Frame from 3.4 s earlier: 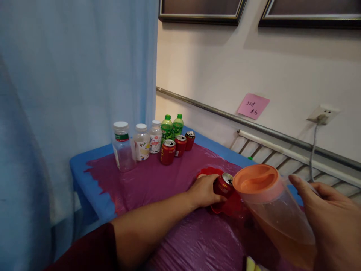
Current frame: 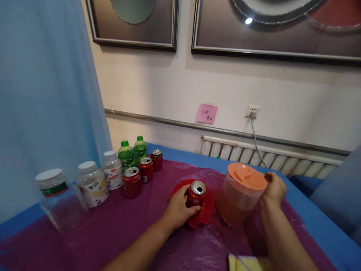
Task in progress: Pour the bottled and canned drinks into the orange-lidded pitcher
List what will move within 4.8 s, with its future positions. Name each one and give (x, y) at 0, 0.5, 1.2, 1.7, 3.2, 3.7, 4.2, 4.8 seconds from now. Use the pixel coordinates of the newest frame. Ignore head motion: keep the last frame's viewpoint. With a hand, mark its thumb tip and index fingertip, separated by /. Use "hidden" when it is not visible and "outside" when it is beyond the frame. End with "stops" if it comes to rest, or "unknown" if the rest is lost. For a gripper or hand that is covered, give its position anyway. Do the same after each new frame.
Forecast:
red drink can: (196, 196) (195, 196) (195, 193) (197, 193) (286, 212) (289, 201) (291, 193) (292, 195)
left hand: (198, 208)/(196, 186) (199, 207)/(195, 186) (198, 203)/(194, 184) (198, 204)/(195, 184) (195, 196)/(195, 180) (196, 195)/(195, 182) (197, 196)/(197, 184) (202, 197)/(202, 185)

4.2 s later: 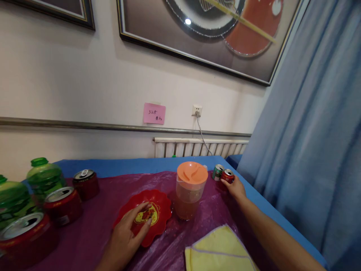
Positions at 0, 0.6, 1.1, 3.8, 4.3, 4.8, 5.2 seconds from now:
red drink can: (29, 239) (29, 239) (29, 239) (139, 210) (141, 216) (142, 217) (143, 219)
left hand: (149, 220)/(148, 205) (155, 219)/(155, 204) (158, 224)/(159, 207) (143, 216)/(134, 199) (143, 226)/(136, 207) (142, 229)/(136, 208) (143, 233)/(139, 212)
right hand: (224, 176)/(229, 174) (256, 229)/(257, 223) (259, 244)/(260, 240) (211, 178)/(210, 173) (203, 170)/(205, 182) (193, 162)/(203, 174) (184, 164)/(199, 173)

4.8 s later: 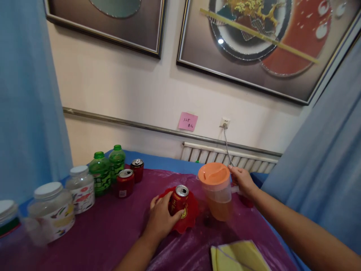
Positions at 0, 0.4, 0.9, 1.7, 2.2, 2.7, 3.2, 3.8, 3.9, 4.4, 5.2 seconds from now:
clear pitcher with orange lid: (218, 192) (216, 192) (213, 194) (211, 195) stops
left hand: (180, 211)/(175, 193) (181, 213)/(178, 196) (181, 214)/(178, 197) (182, 216)/(178, 199) stops
right hand: (228, 165)/(235, 178) (221, 164)/(232, 175) (214, 167)/(229, 174) (211, 169)/(226, 174) stops

